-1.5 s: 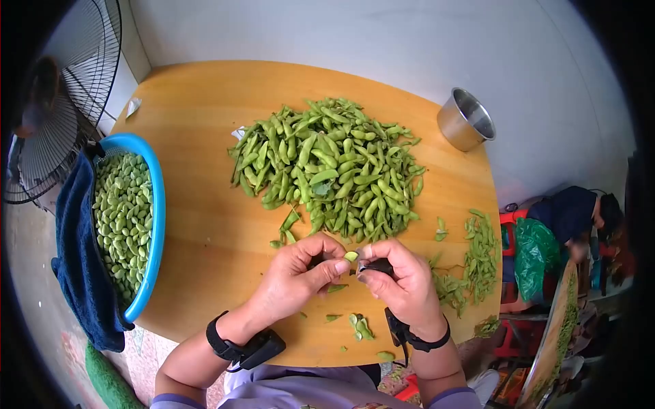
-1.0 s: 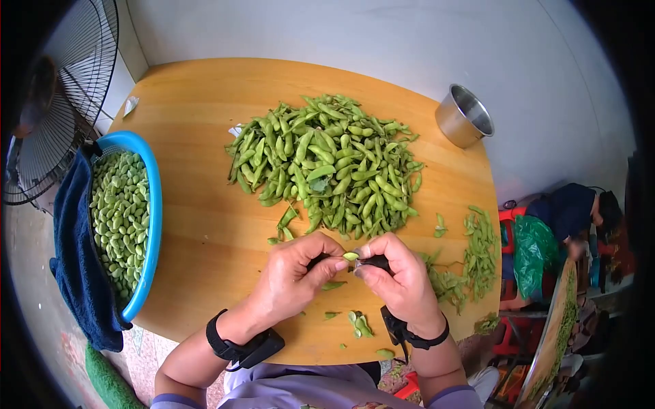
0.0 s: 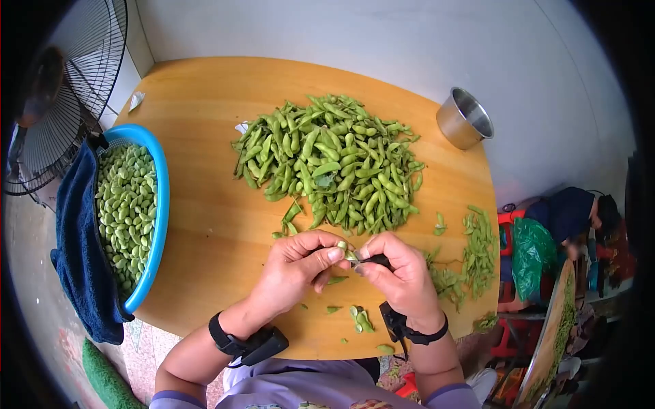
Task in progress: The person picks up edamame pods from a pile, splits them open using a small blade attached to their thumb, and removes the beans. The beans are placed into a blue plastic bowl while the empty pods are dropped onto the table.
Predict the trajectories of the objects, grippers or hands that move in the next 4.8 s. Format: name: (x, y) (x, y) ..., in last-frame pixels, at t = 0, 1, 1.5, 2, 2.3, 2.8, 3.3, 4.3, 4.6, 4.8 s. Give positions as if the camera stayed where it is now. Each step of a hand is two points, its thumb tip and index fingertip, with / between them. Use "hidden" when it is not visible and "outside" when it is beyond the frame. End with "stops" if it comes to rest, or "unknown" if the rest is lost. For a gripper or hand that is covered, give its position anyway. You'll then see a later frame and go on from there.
small green edamame pod: (348, 253) (361, 274) hidden hidden hidden hidden hidden hidden hidden hidden
small dark green edamame pod: hidden hidden hidden (302, 257) (349, 291) (366, 298) (368, 302) (368, 298) stops
left hand: (340, 251)/(347, 251) (335, 283)/(349, 276) (243, 204)/(251, 200) (288, 264)/(284, 250) (352, 307)/(348, 298) (366, 312)/(360, 306) (368, 314)/(362, 313) (362, 308)/(357, 308) (359, 313)/(360, 308) (361, 312)/(364, 310)
right hand: (363, 264)/(365, 257) (372, 275)/(364, 269) (344, 281)/(343, 275) (409, 306)/(415, 293) (381, 323)/(385, 310) (383, 318)/(388, 307) (385, 319)/(390, 310) (384, 313)/(386, 308) stops

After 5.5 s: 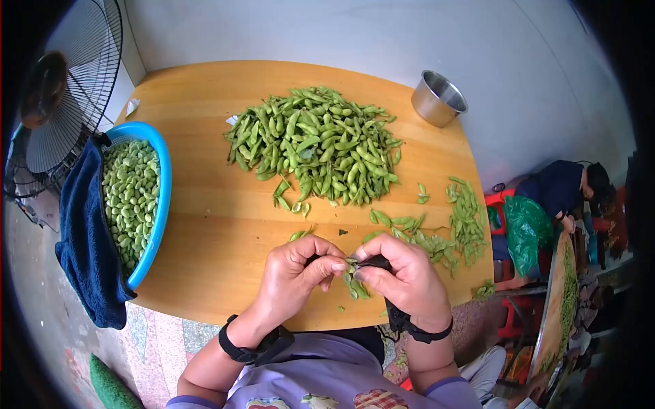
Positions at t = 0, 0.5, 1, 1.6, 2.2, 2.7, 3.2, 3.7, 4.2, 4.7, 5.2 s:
small dark green edamame pod: (351, 263) (352, 273) (345, 272) (334, 303) stops
short green edamame pod: hidden hidden hidden (276, 188) (331, 227) (344, 235) (330, 239) (327, 239) (327, 239) hidden hidden
curved green edamame pod: hidden hidden hidden hidden hidden hidden hidden (313, 203) (318, 215) (333, 213) (334, 214)
left hand: (338, 261)/(338, 260) (340, 269)/(336, 272) (324, 272)/(324, 263) (278, 198)/(268, 192) (333, 237)/(325, 228) (337, 236)/(339, 232) (328, 229)/(332, 220) (303, 213)/(293, 208) (311, 217)/(304, 208) (334, 223)/(327, 220) (329, 223)/(321, 218)
right hand: (362, 272)/(362, 257) (361, 277)/(360, 266) (355, 267)/(349, 265) (360, 269)/(354, 253) (350, 236)/(347, 225) (354, 220)/(350, 210) (364, 205)/(360, 198) (360, 211)/(351, 204) (360, 207)/(354, 194) (353, 222)/(348, 206) (347, 228)/(345, 218)

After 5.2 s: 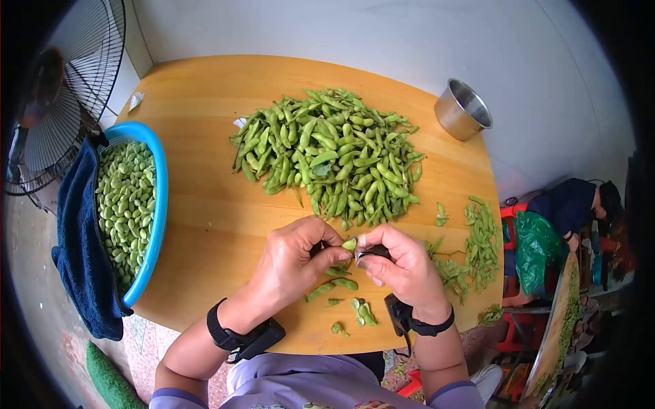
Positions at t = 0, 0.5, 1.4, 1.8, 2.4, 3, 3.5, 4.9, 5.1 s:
left hand: (343, 253)/(334, 248) (347, 262)/(340, 257) (343, 251)/(347, 252) (351, 243)/(348, 238) (336, 241)/(340, 247) (345, 262)/(342, 265) (343, 259)/(339, 261) (340, 251)/(339, 251) (337, 250)/(332, 239)
right hand: (363, 261)/(361, 250) (367, 259)/(363, 252) (371, 257)/(369, 253) (363, 249)/(363, 248) (375, 243)/(374, 236) (365, 258)/(360, 252) (357, 268)/(364, 260) (358, 258)/(357, 248) (359, 259)/(355, 247)

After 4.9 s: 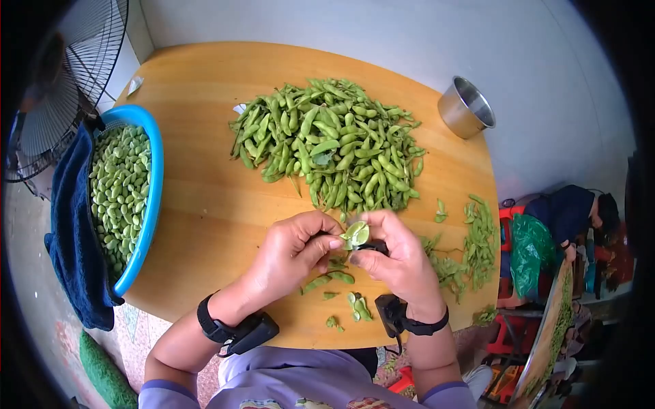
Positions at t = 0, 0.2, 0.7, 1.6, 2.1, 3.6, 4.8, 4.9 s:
curved green edamame pod: (356, 234) (356, 237) (363, 249) (405, 237) hidden hidden hidden hidden
short pale green edamame pod: hidden hidden hidden hidden (349, 217) (356, 234) hidden hidden
left hand: (339, 244)/(338, 243) (336, 242)/(331, 230) (341, 263)/(345, 254) (319, 267)/(307, 255) (342, 224)/(348, 216) (354, 246)/(350, 245) (358, 234)/(355, 223) (357, 234)/(353, 224)
right hand: (358, 251)/(356, 241) (358, 252)/(355, 240) (372, 253)/(361, 250) (417, 247)/(412, 236) (427, 221)/(424, 214) (380, 243)/(371, 226) (391, 238)/(386, 221) (385, 241)/(382, 223)

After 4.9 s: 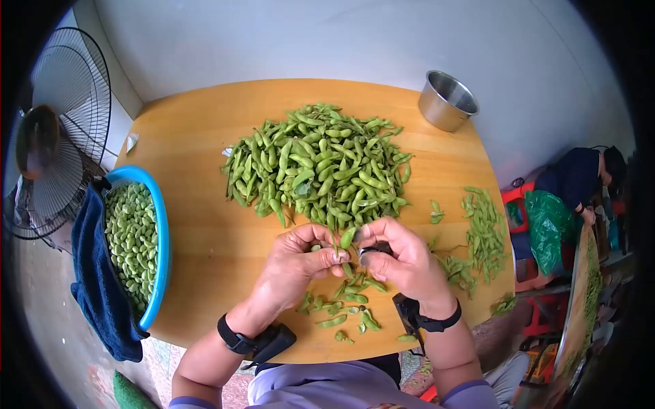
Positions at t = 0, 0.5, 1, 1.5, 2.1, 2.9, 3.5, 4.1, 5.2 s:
green edamame pod with long stem: (347, 238) (351, 248) (353, 250) (355, 253) (355, 253) (361, 251) (350, 257) (357, 265) (337, 242)
left hand: (339, 253)/(335, 244) (343, 258)/(329, 256) (339, 262)/(334, 259) (341, 266)/(333, 262) (349, 264)/(341, 264) (356, 267)/(351, 254) (341, 256)/(342, 256) (346, 268)/(348, 256) (331, 243)/(333, 235)
right hand: (366, 256)/(361, 238) (364, 261)/(359, 248) (366, 258)/(362, 249) (365, 264)/(363, 251) (366, 263)/(367, 252) (370, 257)/(369, 252) (370, 265)/(365, 257) (366, 263)/(358, 255) (368, 252)/(359, 243)

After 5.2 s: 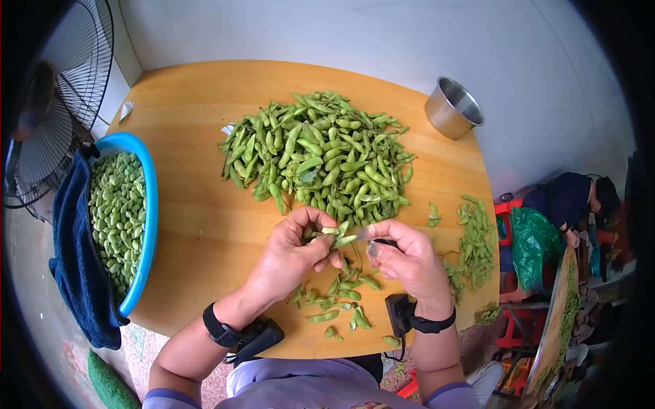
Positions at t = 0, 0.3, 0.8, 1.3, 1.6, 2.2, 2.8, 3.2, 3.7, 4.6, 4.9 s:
green edamame pod with long stem: (342, 236) (347, 258) (359, 262) (359, 250) (360, 250) (345, 267) (345, 267) hidden hidden hidden hidden
plump green edamame pod: (277, 199) (277, 199) (277, 199) (277, 199) (277, 199) (277, 199) (290, 201) (347, 255) (346, 263) stops
left hand: (335, 236)/(337, 229) (346, 265)/(348, 251) (352, 259)/(352, 255) (349, 259)/(348, 258) (345, 251)/(343, 249) (258, 180)/(272, 191) (289, 214)/(278, 210) (334, 263)/(334, 257) (335, 273)/(335, 265) (334, 270)/(332, 266) (330, 266)/(334, 262)
right hand: (373, 249)/(363, 239) (358, 257)/(354, 246) (367, 248)/(368, 245) (362, 257)/(365, 248) (372, 258)/(368, 247) (370, 272)/(365, 254) (367, 253)/(363, 245) (366, 263)/(360, 247) (361, 273)/(360, 258) stops

